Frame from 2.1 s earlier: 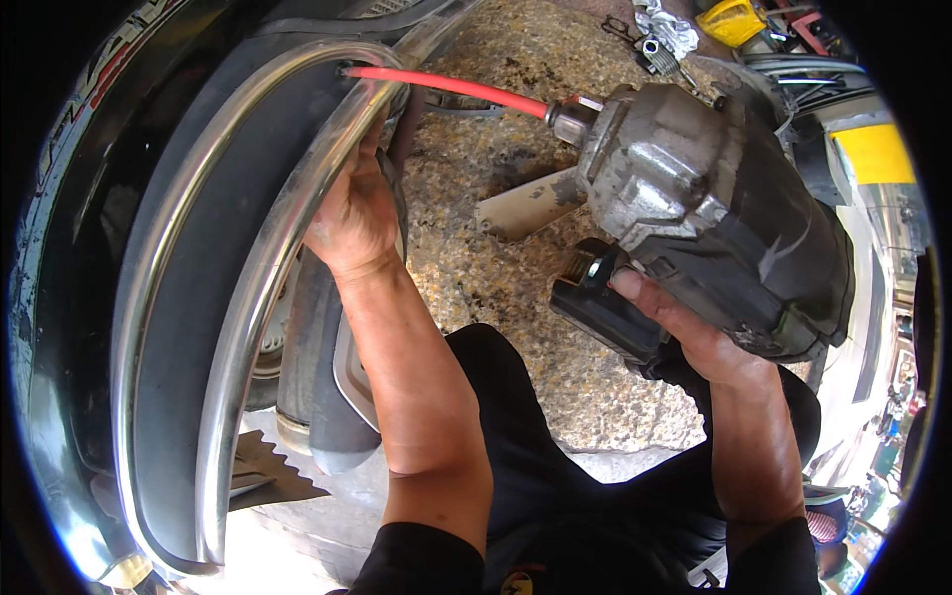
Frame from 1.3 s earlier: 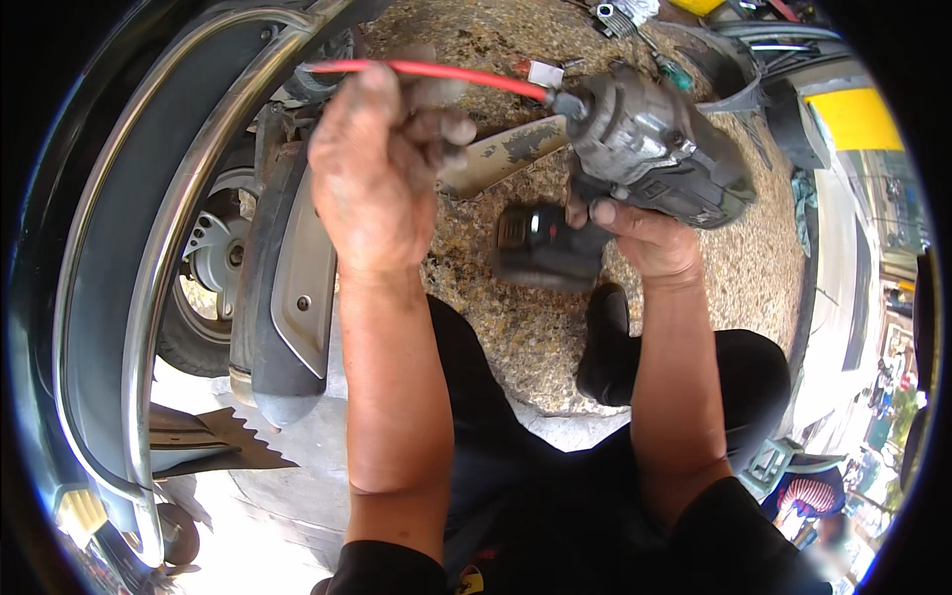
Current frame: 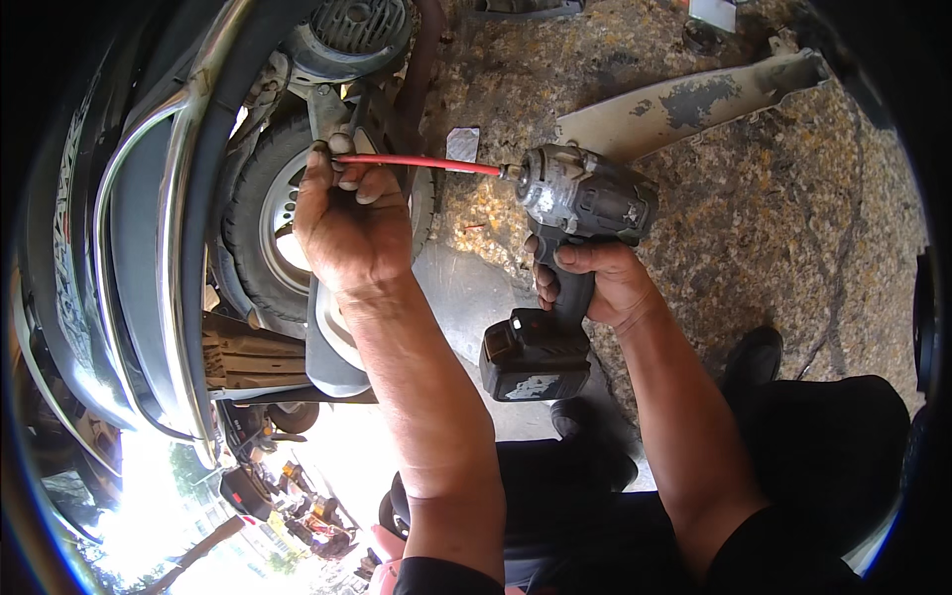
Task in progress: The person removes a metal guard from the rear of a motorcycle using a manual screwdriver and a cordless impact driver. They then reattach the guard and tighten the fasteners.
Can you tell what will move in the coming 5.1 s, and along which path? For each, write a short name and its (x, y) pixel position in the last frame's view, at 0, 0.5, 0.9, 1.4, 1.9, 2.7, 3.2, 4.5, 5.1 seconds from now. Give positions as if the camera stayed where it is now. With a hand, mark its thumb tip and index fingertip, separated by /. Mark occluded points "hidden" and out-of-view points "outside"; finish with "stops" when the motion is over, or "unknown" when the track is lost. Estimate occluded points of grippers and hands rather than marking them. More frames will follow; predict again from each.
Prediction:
cordless impact driver with red bit: (573, 223) (521, 222) (497, 220) (478, 224) (470, 224) (460, 227) (442, 243) (422, 271) (540, 232)
left hand: (312, 165)/(318, 151) (256, 166)/(268, 168) (239, 180)/(252, 180) (237, 171)/(254, 167) (235, 171)/(244, 164) (239, 143)/(254, 131) (234, 152)/(243, 136) (229, 157)/(239, 135) (412, 209)/(409, 197)
right hand: (561, 256)/(536, 235) (495, 259)/(488, 249) (461, 255)/(465, 242) (438, 256)/(448, 245) (429, 254)/(441, 242) (419, 248)/(428, 258) (402, 267)/(401, 272) (382, 288)/(382, 288) (517, 244)/(524, 251)

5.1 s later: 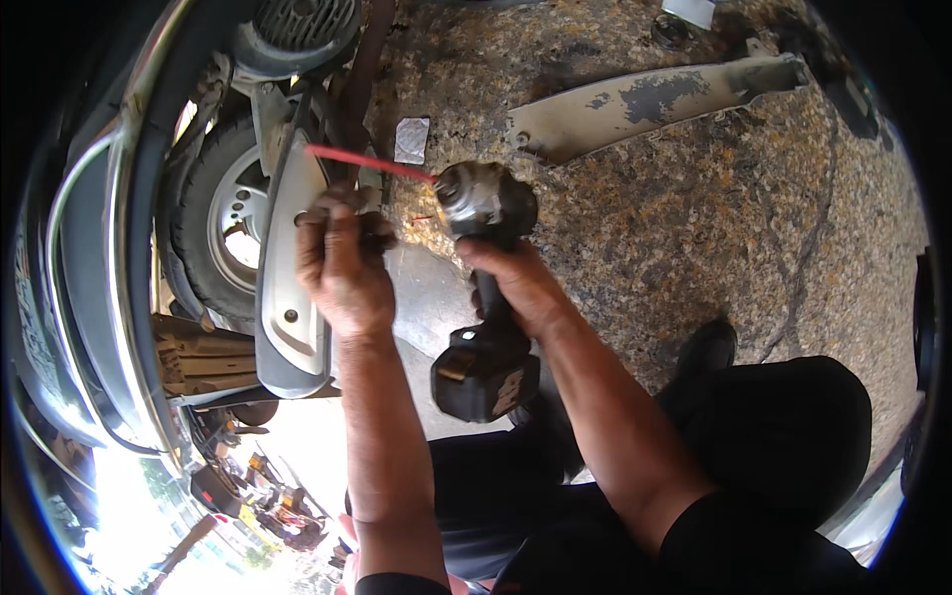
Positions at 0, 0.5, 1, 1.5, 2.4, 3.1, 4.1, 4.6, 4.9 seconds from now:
cordless impact driver with red bit: (485, 231) (605, 185) (585, 171) (436, 283) (348, 400) (271, 487) (325, 499) (301, 521) (306, 522)
small dark screw: hidden (497, 210) (407, 277) (278, 392) (231, 416) hidden hidden (249, 421) (243, 446)
left hand: (352, 212)/(350, 200) (526, 239)/(508, 227) (473, 248)/(469, 245) (286, 412)/(281, 403) (229, 437)/(226, 436) (180, 380)/(176, 385) (207, 408)/(207, 404) (251, 431)/(251, 423) (241, 453)/(240, 447)
right hand: (459, 244)/(469, 248) (598, 184)/(590, 206) (583, 182)/(568, 197) (440, 333)/(441, 282) (372, 419)/(360, 396) (307, 479)/(290, 471) (309, 497)/(302, 456) (305, 527)/(286, 486) (313, 530)/(289, 487)

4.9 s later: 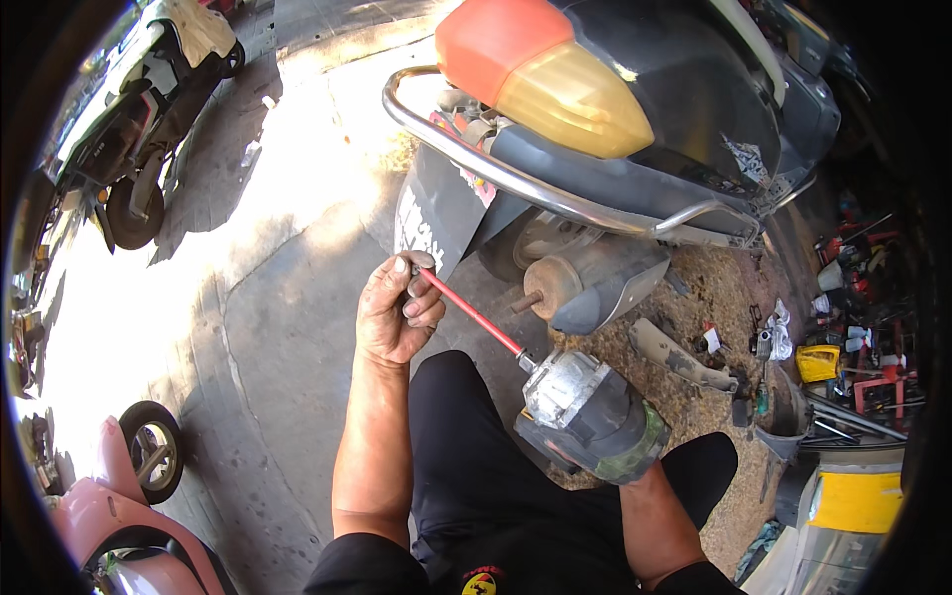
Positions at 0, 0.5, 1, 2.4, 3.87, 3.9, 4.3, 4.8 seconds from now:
cordless impact driver with red bit: (583, 412) (608, 397) (600, 397) (308, 354) (372, 295) (372, 294) (366, 285) (359, 273)
small dark screw: (412, 265) (410, 261) (404, 210) (398, 82) hidden hidden hidden hidden
left hand: (395, 263)/(419, 261) (398, 248)/(422, 263) (395, 189)/(418, 217) (364, 392)/(333, 331) (387, 310)/(391, 300) (388, 308)/(392, 297) (383, 307)/(381, 286) (380, 305)/(375, 277)
right hand: (568, 428)/(556, 370) (576, 438)/(581, 375) (571, 417)/(571, 368) (498, 267)/(484, 187) (567, 217)/(549, 155) stops

